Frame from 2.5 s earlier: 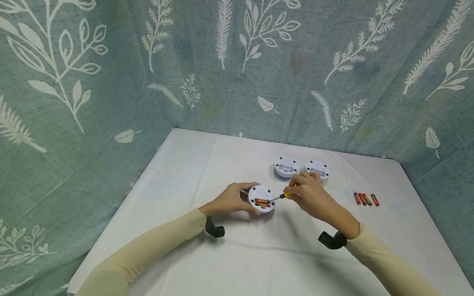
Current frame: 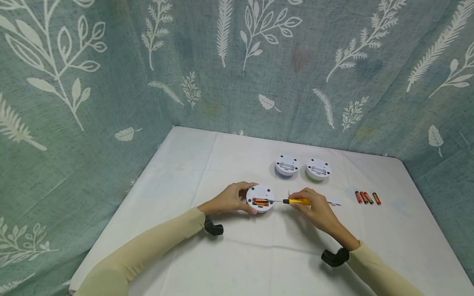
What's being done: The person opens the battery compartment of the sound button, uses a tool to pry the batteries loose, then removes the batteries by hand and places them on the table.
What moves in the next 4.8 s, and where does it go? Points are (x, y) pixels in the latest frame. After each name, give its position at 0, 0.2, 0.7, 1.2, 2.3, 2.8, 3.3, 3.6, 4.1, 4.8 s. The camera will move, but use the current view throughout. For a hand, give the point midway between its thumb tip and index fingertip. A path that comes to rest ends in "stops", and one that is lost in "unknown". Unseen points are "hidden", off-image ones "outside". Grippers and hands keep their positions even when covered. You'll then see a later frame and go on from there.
yellow-handled screwdriver: (293, 201) (293, 202) (293, 202) (293, 201) (288, 199) (285, 199) (282, 199) (285, 198) (292, 201) (293, 206)

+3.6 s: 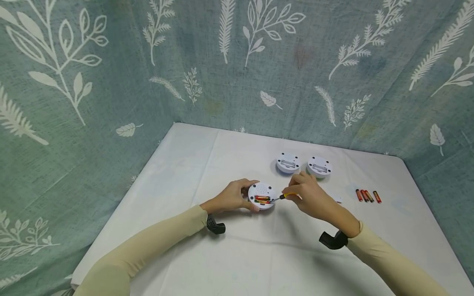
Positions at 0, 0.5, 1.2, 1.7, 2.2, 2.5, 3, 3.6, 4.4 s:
yellow-handled screwdriver: (287, 196) (293, 199) (294, 203) (294, 203) (293, 200) (296, 198) (312, 195) (338, 206) (362, 220)
red and black battery: (261, 201) (262, 201) (261, 201) (260, 196) (267, 187) (266, 187) (258, 194) stops
right hand: (276, 197) (280, 199) (281, 203) (281, 203) (281, 201) (285, 199) (299, 195) (326, 205) (351, 219)

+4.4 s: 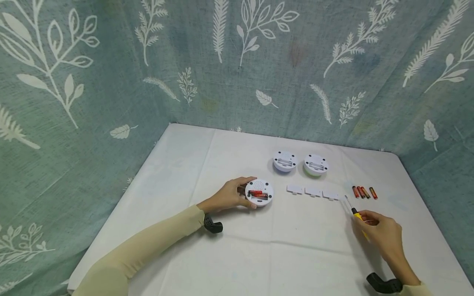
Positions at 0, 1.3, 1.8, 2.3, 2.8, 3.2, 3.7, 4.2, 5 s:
yellow-handled screwdriver: (358, 217) (350, 222) stops
red and black battery: (256, 192) (255, 192) (256, 192) (255, 193) (255, 193) (255, 193) (259, 191) (279, 180) (325, 175)
right hand: (348, 216) (328, 204) (287, 192) (258, 190) (249, 191) (248, 194) (250, 192) (272, 182) (317, 177)

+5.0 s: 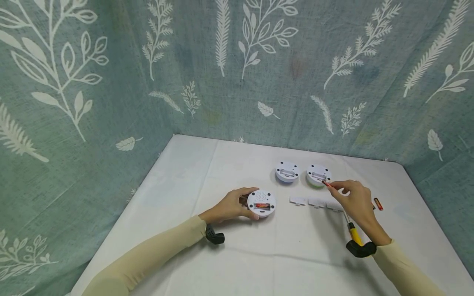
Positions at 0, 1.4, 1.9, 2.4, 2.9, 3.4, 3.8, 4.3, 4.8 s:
red and black battery: (327, 185) (385, 201) (385, 203) stops
right hand: (319, 187) (379, 205) (381, 208) (380, 207) (362, 197) (325, 193) (300, 194) (272, 199) (256, 206)

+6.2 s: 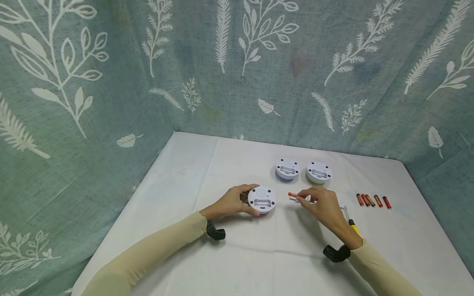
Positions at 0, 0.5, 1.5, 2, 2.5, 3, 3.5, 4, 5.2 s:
round white sound button: (261, 200) (261, 199) (261, 200) (262, 199) (261, 200) (261, 200) (261, 200) (261, 200) (259, 180)
red and black battery: (294, 196) (323, 192) (357, 195) (354, 198) stops
left hand: (250, 198) (250, 198) (250, 198) (250, 198) (250, 198) (250, 199) (250, 198) (250, 199) (247, 180)
right hand: (288, 197) (317, 196) (352, 199) (351, 203) (348, 203) (325, 198) (295, 199) (271, 204) (258, 183)

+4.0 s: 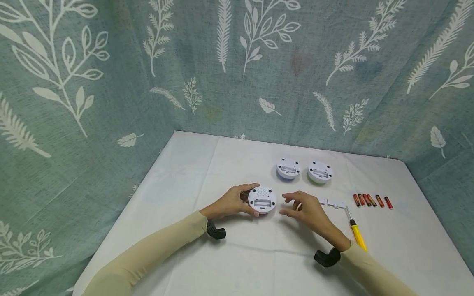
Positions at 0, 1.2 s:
round white sound button: (262, 200) (260, 180)
left hand: (251, 198) (248, 179)
right hand: (272, 204) (259, 182)

